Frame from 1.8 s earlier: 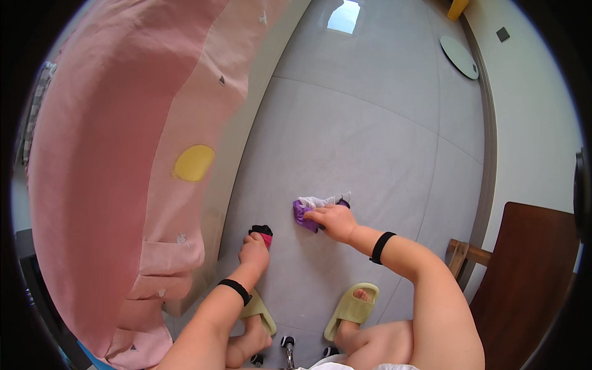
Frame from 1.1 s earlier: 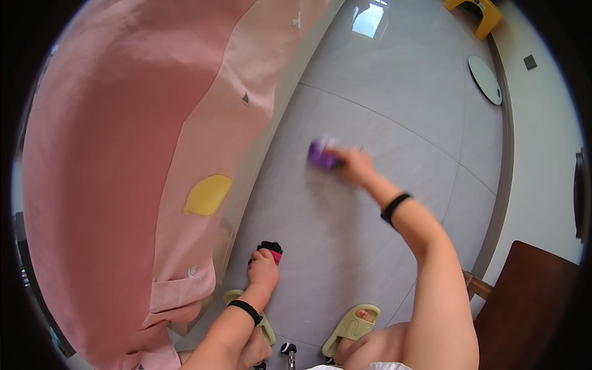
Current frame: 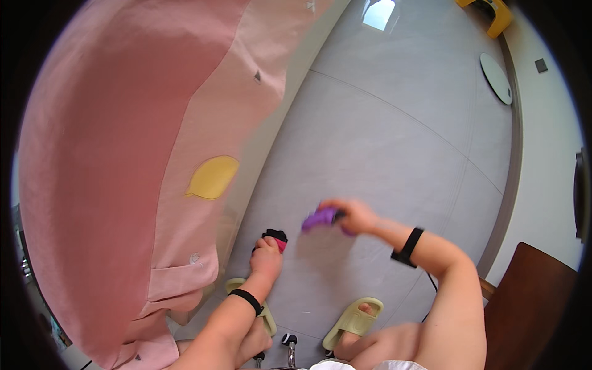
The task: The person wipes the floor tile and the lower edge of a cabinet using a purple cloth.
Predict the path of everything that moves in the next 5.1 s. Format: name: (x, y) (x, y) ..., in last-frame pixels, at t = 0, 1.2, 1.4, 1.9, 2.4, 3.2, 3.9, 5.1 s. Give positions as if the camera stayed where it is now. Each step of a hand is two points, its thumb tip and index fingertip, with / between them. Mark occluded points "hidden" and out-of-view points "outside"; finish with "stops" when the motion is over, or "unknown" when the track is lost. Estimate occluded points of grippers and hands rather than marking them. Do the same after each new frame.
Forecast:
purple cloth with white wipe: (326, 219) (343, 173) (364, 142) (318, 254) (410, 159) (436, 205) (444, 176) (435, 221)
right hand: (338, 222)/(321, 206) (361, 183)/(341, 170) (372, 157)/(366, 141) (331, 258)/(314, 248) (411, 170)/(410, 155) (430, 219)/(432, 206) (443, 177)/(447, 164) (429, 233)/(434, 221)

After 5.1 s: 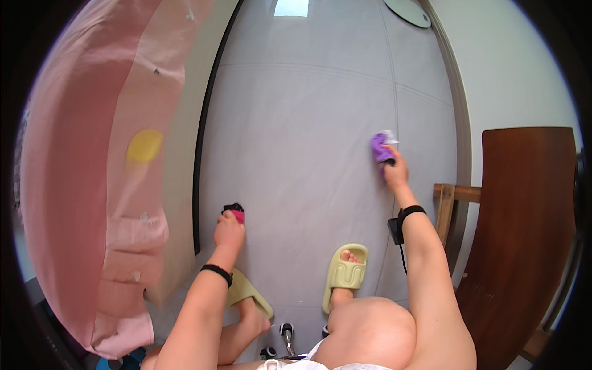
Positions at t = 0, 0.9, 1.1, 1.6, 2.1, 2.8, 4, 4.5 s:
purple cloth with white wipe: (383, 150) (328, 238) (336, 251) (320, 267) (315, 229) (269, 248) (214, 164) (227, 286)
pink cloth with black trim: (234, 214) (242, 246) (233, 265) (217, 268) (169, 285) (182, 271) hidden (179, 285)
left hand: (238, 225)/(224, 216) (234, 257)/(226, 244) (226, 279)/(218, 263) (212, 279)/(209, 269) (170, 293)/(167, 284) (182, 279)/(178, 268) (187, 276)/(184, 264) (186, 276)/(183, 263)
right hand: (383, 164)/(383, 150) (332, 239)/(327, 222) (339, 253)/(335, 236) (323, 269)/(315, 251) (322, 232)/(316, 218) (275, 252)/(262, 240) (222, 174)/(214, 158) (233, 285)/(222, 287)

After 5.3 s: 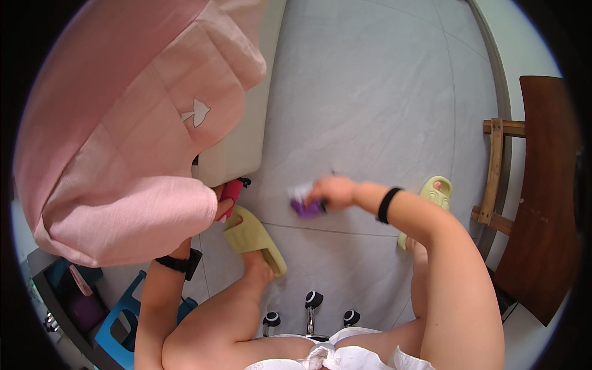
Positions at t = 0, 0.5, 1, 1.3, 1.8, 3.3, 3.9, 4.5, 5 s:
purple cloth with white wipe: (307, 203) (267, 178) (323, 226) (361, 132) (336, 244) outside (360, 285) (350, 271) (353, 282)
pink cloth with black trim: (230, 194) (228, 198) (234, 200) (242, 199) (259, 201) (249, 266) (338, 258) (343, 289) (357, 293)
left hand: (232, 201)/(228, 188) (222, 207)/(220, 198) (227, 211)/(224, 203) (240, 210)/(234, 200) (258, 211)/(252, 200) (240, 277)/(244, 255) (323, 260)/(335, 242) (333, 288)/(348, 278) (345, 292)/(356, 281)
right hand: (328, 202)/(309, 200) (279, 180)/(261, 179) (340, 223)/(320, 222) (378, 145)/(362, 131) (355, 242)/(336, 243) outside/(406, 369) (364, 296)/(368, 283) (356, 282)/(360, 266) (347, 305)/(375, 279)

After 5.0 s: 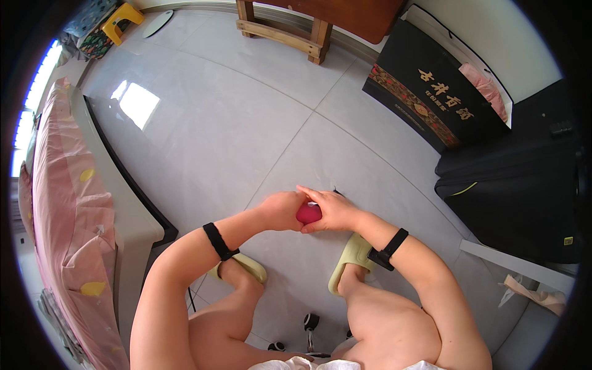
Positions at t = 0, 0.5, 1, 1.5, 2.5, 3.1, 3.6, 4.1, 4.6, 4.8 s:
purple cloth with white wipe: (314, 211) (325, 214) (327, 207) (326, 197) (318, 195) (292, 189) (232, 184) (352, 209) (308, 212) (393, 215)
pink cloth with black trim: (309, 213) (367, 218) (368, 222) (346, 230) (356, 202) (340, 200) (392, 233) (403, 249) (414, 272) (414, 276)
left hand: (300, 223)/(301, 207) (332, 249)/(329, 214) (325, 220)/(325, 209) (317, 209)/(312, 194) (314, 202)/(318, 193) (299, 191)/(290, 190) (235, 195)/(230, 186) (336, 214)/(340, 207) (306, 222)/(302, 214) (380, 220)/(381, 211)
right hand: (308, 228)/(302, 188) (369, 200)/(362, 208) (379, 200)/(360, 213) (336, 222)/(335, 218) (346, 198)/(348, 196) (323, 189)/(329, 186) (385, 218)/(387, 216) (399, 233)/(398, 229) (415, 255)/(414, 252) (415, 260)/(415, 257)

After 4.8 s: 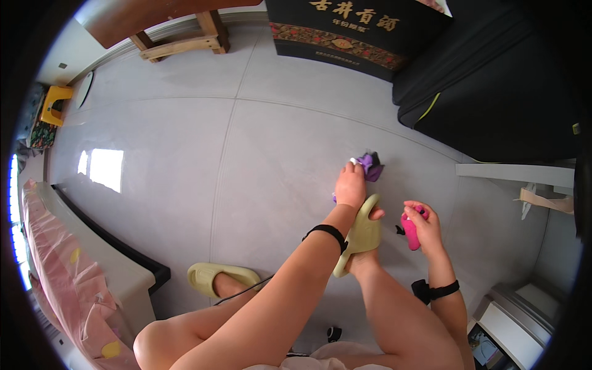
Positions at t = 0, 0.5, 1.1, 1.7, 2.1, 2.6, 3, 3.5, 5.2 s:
purple cloth with white wipe: (366, 168) (221, 157) (360, 153) (350, 147) (232, 129) (347, 159) (330, 147) (285, 147) (162, 176)
left hand: (354, 179)/(352, 170) (226, 165)/(220, 166) (348, 160)/(349, 152) (344, 158)/(339, 151) (236, 140)/(229, 137) (339, 170)/(337, 158) (324, 155)/(318, 148) (282, 159)/(276, 152) (165, 180)/(162, 184)
right hand: (407, 209)/(406, 205) (418, 204)/(417, 201) (416, 212)/(415, 209) (418, 207)/(417, 205) (415, 209)/(415, 206) (409, 204)/(409, 202) (407, 203)/(407, 201) (412, 211)/(413, 209) (407, 206)/(408, 203)

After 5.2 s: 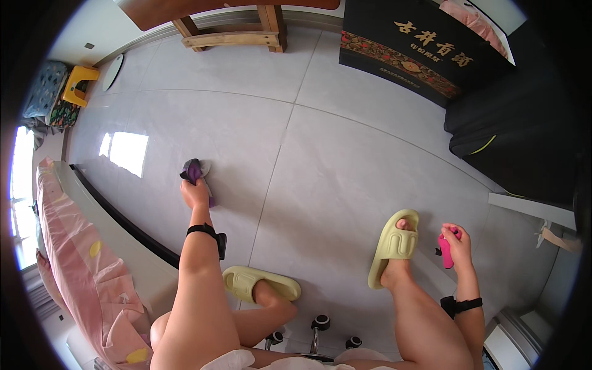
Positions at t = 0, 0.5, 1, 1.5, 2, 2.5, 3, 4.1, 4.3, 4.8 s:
purple cloth with white wipe: (195, 173) (380, 177) (201, 208) (390, 182) (351, 158) (353, 180) (386, 182) (255, 171) (193, 160) (88, 205)
pink cloth with black trim: (447, 248) (432, 236) (443, 247) (443, 255) (439, 262) (439, 266) (438, 265) (440, 247) (459, 249) (519, 306)
left hand: (199, 177)/(194, 181) (366, 185)/(366, 178) (213, 211)/(207, 213) (384, 193)/(378, 185) (349, 169)/(341, 163) (351, 191)/(344, 181) (377, 188)/(375, 178) (254, 176)/(250, 163) (195, 175)/(191, 158) (91, 216)/(83, 193)
right hand: (444, 229)/(444, 226) (428, 219)/(430, 215) (441, 229)/(441, 226) (444, 239)/(443, 236) (440, 247)/(439, 244) (441, 251)/(441, 248) (439, 248)/(439, 246) (438, 230)/(438, 226) (451, 237)/(455, 226) (515, 301)/(526, 272)

